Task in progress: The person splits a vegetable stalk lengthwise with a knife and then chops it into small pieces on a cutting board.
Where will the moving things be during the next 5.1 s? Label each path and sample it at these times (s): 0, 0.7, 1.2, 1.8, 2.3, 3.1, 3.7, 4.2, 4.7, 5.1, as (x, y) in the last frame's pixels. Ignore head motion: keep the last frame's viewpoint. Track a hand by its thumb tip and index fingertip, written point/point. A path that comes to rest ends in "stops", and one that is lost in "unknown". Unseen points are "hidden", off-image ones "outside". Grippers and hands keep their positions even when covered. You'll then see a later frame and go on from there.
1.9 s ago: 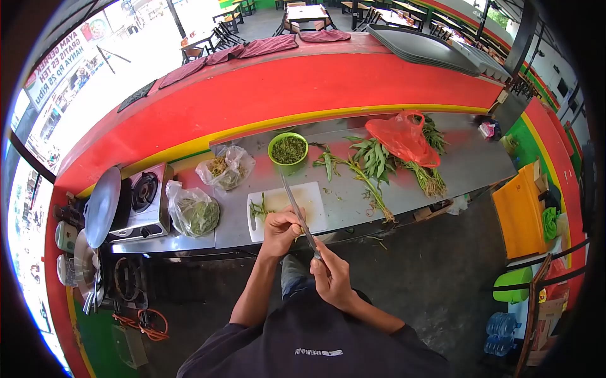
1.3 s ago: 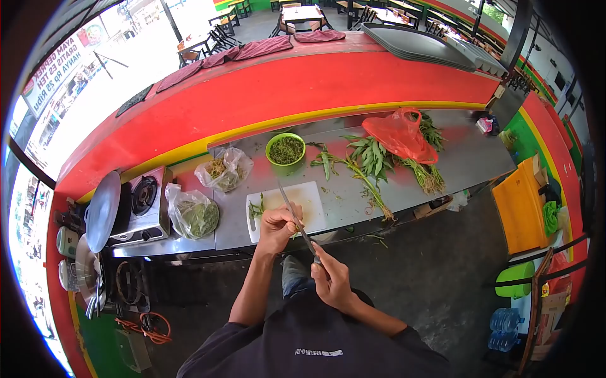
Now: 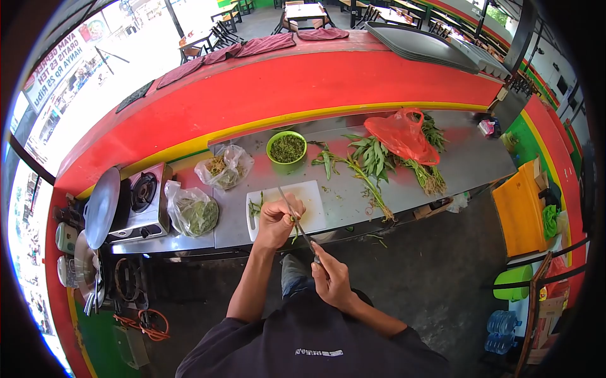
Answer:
kitchen knife: (297, 224) (305, 212) (302, 210) (300, 223) (300, 213) (299, 220) (288, 221) (289, 221) (290, 218) (293, 216)
green vegetable stalk: (293, 221) (304, 226) (306, 232) (299, 227) (305, 240) (299, 232) (293, 236) (290, 233) (294, 235) (295, 228)
left hand: (290, 220)/(296, 218) (305, 228)/(308, 224) (305, 231)/(306, 233) (294, 230)/(299, 227) (302, 242)/(303, 241) (295, 230)/(298, 232) (287, 234)/(289, 238) (281, 232)/(287, 233) (289, 234)/(294, 237) (291, 228)/(294, 231)
right hand: (313, 264)/(314, 242) (315, 258)/(318, 236) (313, 259)/(316, 236) (311, 266)/(312, 244) (309, 265)/(311, 242) (307, 267)/(310, 246) (297, 267)/(299, 244) (299, 268)/(301, 247) stops

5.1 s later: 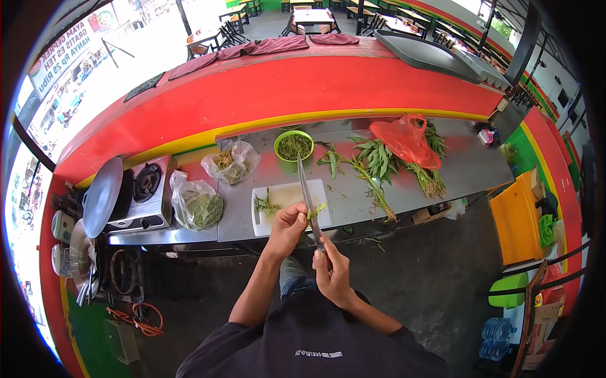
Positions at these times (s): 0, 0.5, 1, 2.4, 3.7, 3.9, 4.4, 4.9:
green vegetable stalk: (311, 215) (306, 217) (301, 207) (316, 223) (319, 213) (319, 211) (322, 212) (325, 214)
left hand: (307, 215)/(309, 219) (301, 218)/(305, 225) (293, 212)/(302, 217) (313, 227)/(313, 229) (315, 220)/(317, 221) (315, 218)/(316, 219) (317, 218)/(321, 218) (320, 220)/(320, 221)
right hand: (316, 253)/(319, 233) (311, 253)/(313, 231) (311, 258)/(314, 237) (316, 250)/(317, 230) (326, 249)/(327, 227) (324, 252)/(326, 231) (331, 251)/(332, 230) (326, 247)/(329, 226)

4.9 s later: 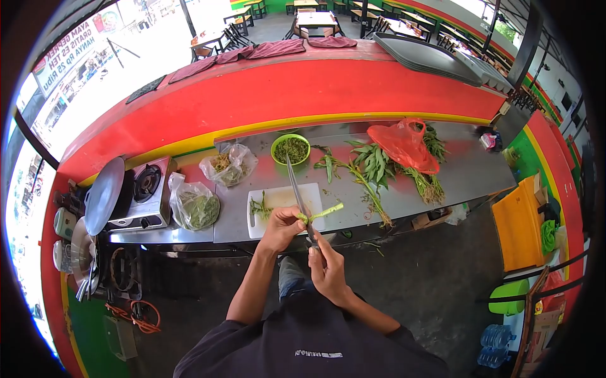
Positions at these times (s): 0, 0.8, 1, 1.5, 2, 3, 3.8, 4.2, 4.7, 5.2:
kitchen knife: (300, 203) (304, 203) (302, 201) (304, 204) (306, 205) (313, 203) (306, 209) (290, 207) (274, 200) (265, 199)
green vegetable stalk: (309, 219) (311, 218) (310, 216) (308, 209) (305, 215) (315, 218) (312, 218) (330, 236) (303, 210) (290, 207)
left hand: (304, 225)/(305, 226) (307, 220)/(307, 221) (307, 220)/(307, 221) (304, 212)/(305, 215) (307, 220)/(308, 218) (312, 216)/(312, 218) (307, 221)/(308, 217) (293, 219)/(303, 207) (296, 216)/(292, 187) (290, 195)/(290, 191)
right hand: (310, 252)/(313, 231) (315, 247)/(318, 225) (314, 247)/(317, 226) (314, 246)/(317, 225) (316, 244)/(320, 222) (320, 248)/(324, 228) (317, 248)/(321, 228) (313, 237)/(313, 218) (313, 223)/(308, 203) (309, 215)/(296, 199)

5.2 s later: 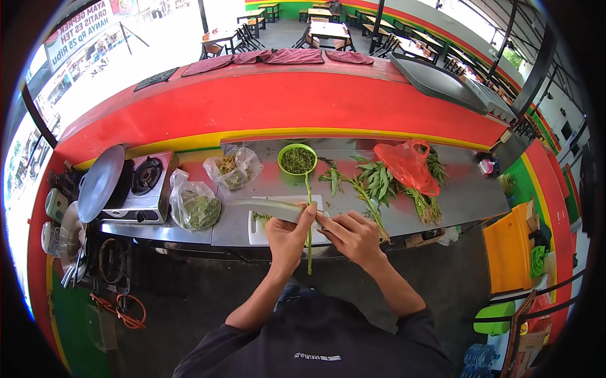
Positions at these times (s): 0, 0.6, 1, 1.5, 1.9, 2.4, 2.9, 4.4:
kitchen knife: (285, 210) (283, 209) (284, 209) (285, 210) (289, 211) (295, 211) (301, 210) (310, 194)
green vegetable stalk: (310, 220) (305, 218) (303, 219) (295, 222) (293, 223) (294, 225) (291, 224) (299, 237)
left hand: (311, 208)/(310, 204) (305, 205)/(305, 204) (308, 201)/(307, 202) (300, 206)/(302, 204) (295, 200)/(297, 201) (300, 208)/(300, 206) (294, 199)/(296, 197) (306, 211)/(308, 213)
right hand: (326, 229)/(318, 213) (328, 226)/(321, 211) (329, 228)/(319, 211) (331, 229)/(323, 214) (323, 233)/(323, 216) (330, 234)/(331, 218) (328, 231)/(329, 214) (333, 221)/(338, 205)

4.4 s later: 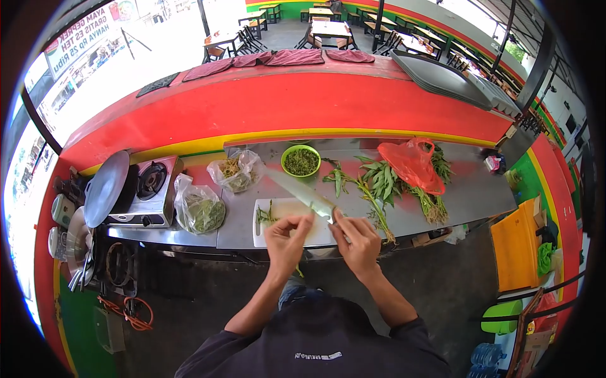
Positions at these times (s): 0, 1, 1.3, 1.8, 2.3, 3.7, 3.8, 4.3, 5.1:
kitchen knife: (309, 198) (329, 225) (325, 233) (316, 238) (311, 233) (309, 230) stops
green vegetable stalk: (299, 241) (269, 216) (273, 220) stops
left hand: (306, 215)/(308, 217) (292, 221)/(289, 220) (296, 223)/(294, 221) (303, 222)/(303, 221) (303, 223)/(304, 222) stops
right hand: (333, 225)/(337, 208) (329, 241)/(329, 239) (326, 249)/(327, 249) (319, 253)/(320, 250) (314, 247)/(316, 243) (310, 237)/(313, 232) (310, 237)/(314, 232) (309, 239)/(312, 234) (307, 235)/(311, 229)

